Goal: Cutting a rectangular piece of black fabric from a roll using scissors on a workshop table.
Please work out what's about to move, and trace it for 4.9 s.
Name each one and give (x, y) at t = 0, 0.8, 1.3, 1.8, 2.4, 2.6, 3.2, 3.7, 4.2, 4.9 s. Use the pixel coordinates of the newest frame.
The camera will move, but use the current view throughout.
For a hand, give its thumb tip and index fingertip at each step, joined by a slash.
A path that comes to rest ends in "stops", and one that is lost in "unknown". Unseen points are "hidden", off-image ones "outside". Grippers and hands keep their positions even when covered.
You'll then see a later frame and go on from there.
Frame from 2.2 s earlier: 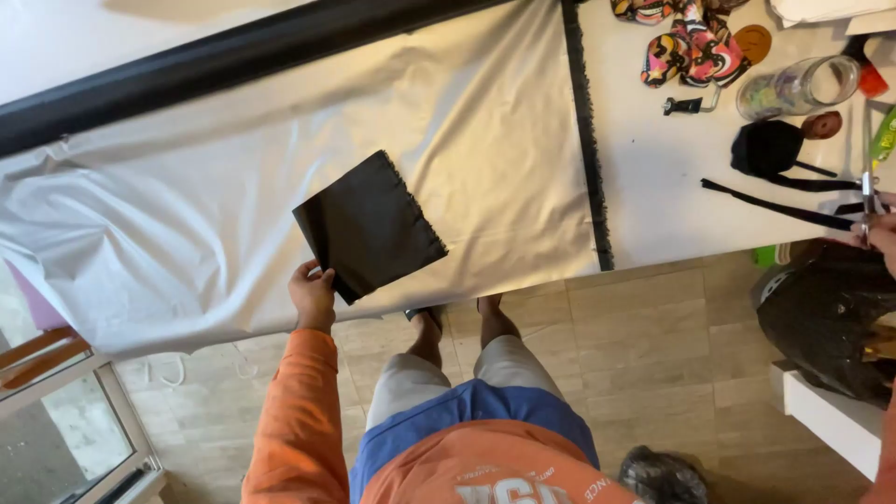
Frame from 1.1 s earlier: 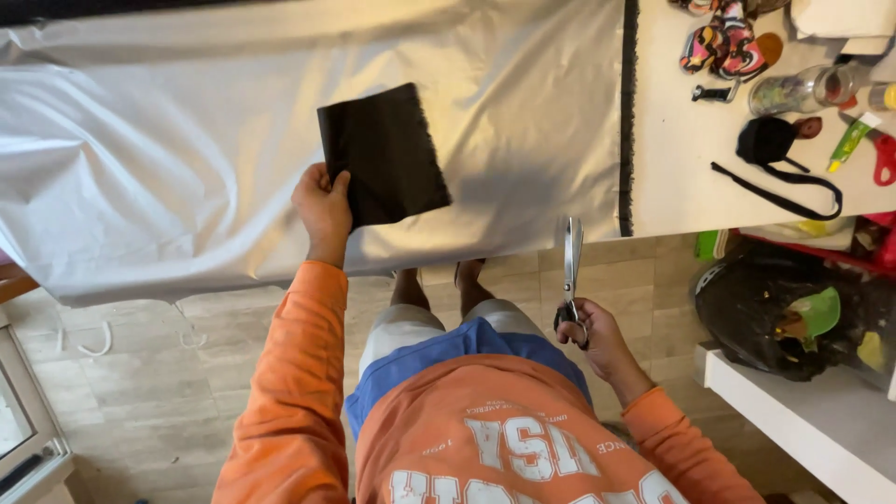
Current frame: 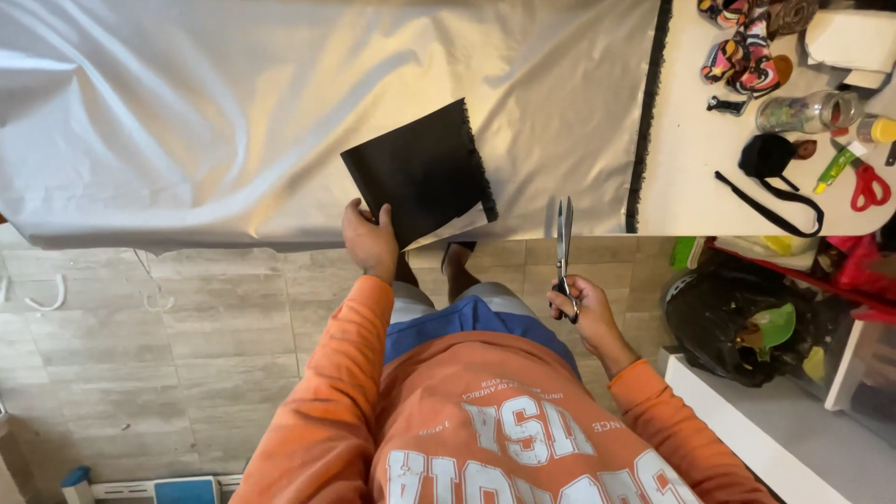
folded black fabric piece: (420, 172) (435, 154) (424, 146) (423, 138) (419, 144) (419, 142) (413, 139) (407, 137) (405, 136) (423, 170)
large metal scissors with black handles: (563, 262) (552, 269) (543, 269) (516, 266) (518, 266) (520, 266) (486, 161) (487, 156) (487, 157) (496, 198)
left hand: (386, 208)/(358, 201) (395, 196)/(379, 184) (394, 192)/(374, 173) (395, 193)/(364, 180) (390, 194)/(368, 188) (389, 188)/(370, 165) (408, 199)/(389, 152) (408, 199)/(382, 153) (406, 204)/(378, 157) (384, 197)/(347, 174)
right hand: (548, 293)/(553, 283) (539, 305)/(545, 291) (529, 305)/(536, 291) (507, 304)/(511, 287) (509, 303)/(511, 287) (510, 303)/(514, 288) (490, 195)/(500, 174) (489, 193)/(496, 173) (489, 192)/(497, 173) (484, 238)/(496, 214)

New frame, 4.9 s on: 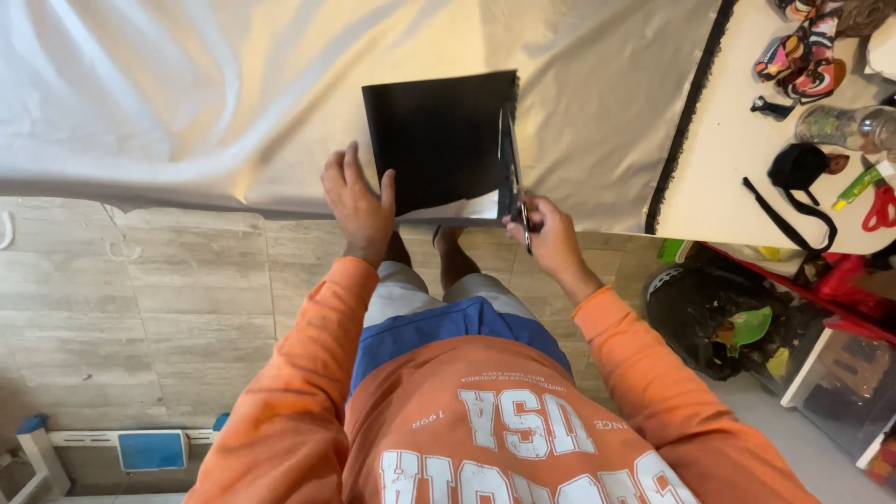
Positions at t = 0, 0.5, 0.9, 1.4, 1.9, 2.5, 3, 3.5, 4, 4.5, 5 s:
folded black fabric piece: (440, 146) (441, 154) (439, 145) (402, 115) (404, 130) (411, 142) (409, 141) (407, 144) stops
large metal scissors with black handles: (517, 186) (523, 230) (527, 237) (498, 241) (498, 255) (477, 226) (476, 235) (476, 238) (470, 219) (471, 214) (467, 210)
left hand: (393, 172)/(354, 142) (382, 154)/(358, 135) (379, 130)/(361, 114) (345, 127)/(325, 125) (361, 157)/(331, 137) (374, 166)/(345, 144) stops
right hand: (500, 228)/(514, 203) (508, 266)/(517, 246) (511, 270)/(520, 248) (493, 279)/(499, 256) (495, 290)/(497, 277) (471, 262)/(478, 250) (465, 267)/(473, 257) (470, 270)/(476, 265) (464, 254)/(469, 246) (468, 252)/(468, 243) (463, 246)/(465, 238)

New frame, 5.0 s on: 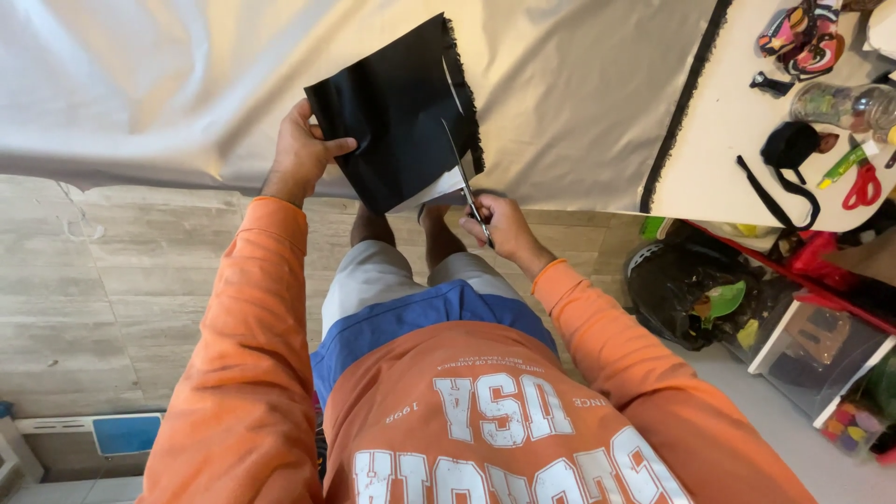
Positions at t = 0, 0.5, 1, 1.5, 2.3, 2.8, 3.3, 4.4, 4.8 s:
folded black fabric piece: (396, 112) (396, 112) (394, 108) (392, 115) (390, 88) (390, 91) (389, 95) (388, 102) (387, 103)
large metal scissors with black handles: (466, 186) (469, 192) (458, 165) (462, 180) (467, 190) (467, 188) (458, 176) (452, 158) (448, 146)
left hand: (360, 140)/(335, 111) (353, 144)/(334, 101) (354, 145)/(335, 103) (352, 143)/(334, 99) (346, 141)/(302, 88) (446, 154)/(435, 162) (428, 167)/(419, 182) (395, 161)/(374, 105) (396, 161)/(371, 106)
right hand: (462, 224)/(463, 215) (466, 228)/(474, 229) (455, 203)/(463, 201) (462, 220)/(463, 217) (465, 230)/(464, 225) (464, 229)/(464, 225) (450, 216)/(452, 213) (451, 198)/(465, 202) (450, 187)/(463, 191)

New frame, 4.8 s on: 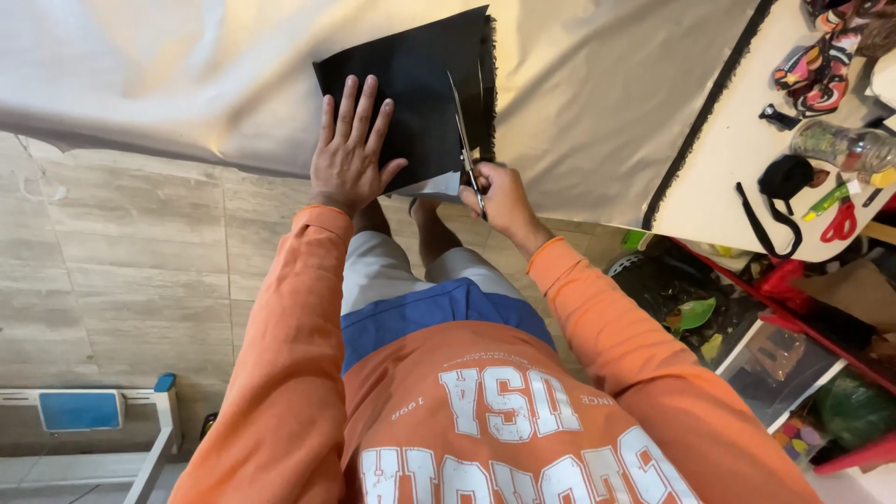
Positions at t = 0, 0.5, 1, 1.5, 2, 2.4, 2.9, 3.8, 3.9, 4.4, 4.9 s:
folded black fabric piece: (409, 98) (407, 98) (404, 100) (395, 107) (316, 95) (321, 90) (320, 92) (325, 106) (324, 103) (343, 128) (340, 123)
large metal scissors with black handles: (466, 148) (465, 138) (457, 114) (477, 98) (542, 197) (496, 208) (489, 214) (466, 249) (464, 257) (438, 271) (435, 274)
left hand: (412, 159)/(392, 98) (412, 157)/(390, 98) (410, 158)/(388, 97) (411, 157)/(388, 95) (347, 141)/(290, 103) (308, 107)/(292, 55) (357, 128)/(335, 72) (353, 157)/(335, 185) (348, 151)/(329, 177) (365, 175)/(351, 181) (356, 173)/(348, 177)
right hand: (463, 191)/(477, 196) (457, 179)/(478, 185) (451, 162)/(456, 158) (463, 144)/(465, 139) (525, 227)/(527, 221) (486, 246)/(496, 236) (479, 251)/(489, 242) (462, 277)/(473, 270) (461, 281)/(473, 280) (427, 303)/(435, 299) (424, 304)/(428, 297)

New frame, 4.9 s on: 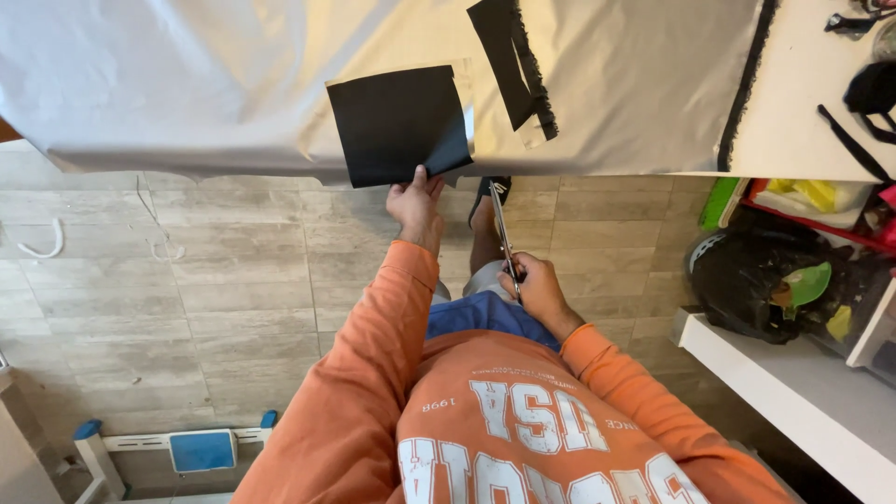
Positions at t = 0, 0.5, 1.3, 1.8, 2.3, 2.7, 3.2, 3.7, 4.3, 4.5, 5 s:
folded black fabric piece: (399, 125) (395, 124) (399, 128) (397, 128) (398, 129) (398, 129) (400, 139) (405, 136) (408, 148) stops
large metal scissors with black handles: (505, 245) (496, 245) (471, 196) (470, 202) (470, 205) (471, 208) (471, 194) (476, 198) (474, 190) stops
left hand: (418, 167)/(411, 174) (440, 161)/(421, 175) (443, 172)/(422, 182) (454, 164)/(428, 173) (458, 168)/(426, 176) (459, 170)/(426, 174) (460, 176)/(433, 180) (444, 167)/(417, 172) (444, 182)/(418, 184) stops
right hand: (499, 276)/(502, 269) (488, 278)/(492, 271) (460, 233)/(466, 236) (463, 239)/(467, 242) (466, 244)/(470, 247) (467, 245)/(471, 247) (464, 235)/(468, 237) (463, 236)/(466, 234) (462, 228)/(463, 222) stops

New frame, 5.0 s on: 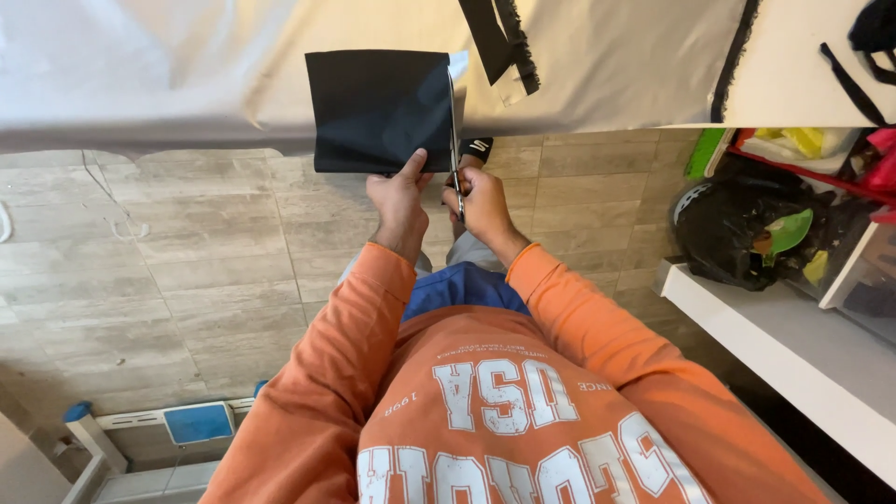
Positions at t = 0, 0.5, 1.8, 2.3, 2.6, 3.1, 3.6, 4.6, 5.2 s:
folded black fabric piece: (381, 111) (377, 119) (267, 42) (317, 73) (315, 79) (306, 69) stops
large metal scissors with black handles: (455, 150) (450, 140) (528, 159) (516, 169) (503, 167) (468, 124) (479, 114) (406, 114) (364, 138)
left hand: (424, 146)/(398, 156) (423, 149)/(398, 161) (307, 59)/(267, 62) (372, 98)/(349, 116) (350, 146)/(340, 160) (377, 60)/outside stops
right hand: (442, 193)/(445, 191) (442, 185)/(442, 183) (516, 197)/(519, 190) (507, 203)/(511, 198) (498, 203)/(509, 195) (507, 141)/(506, 119) (516, 126)/(521, 108) (439, 95)/(442, 94) (392, 132)/(387, 128)

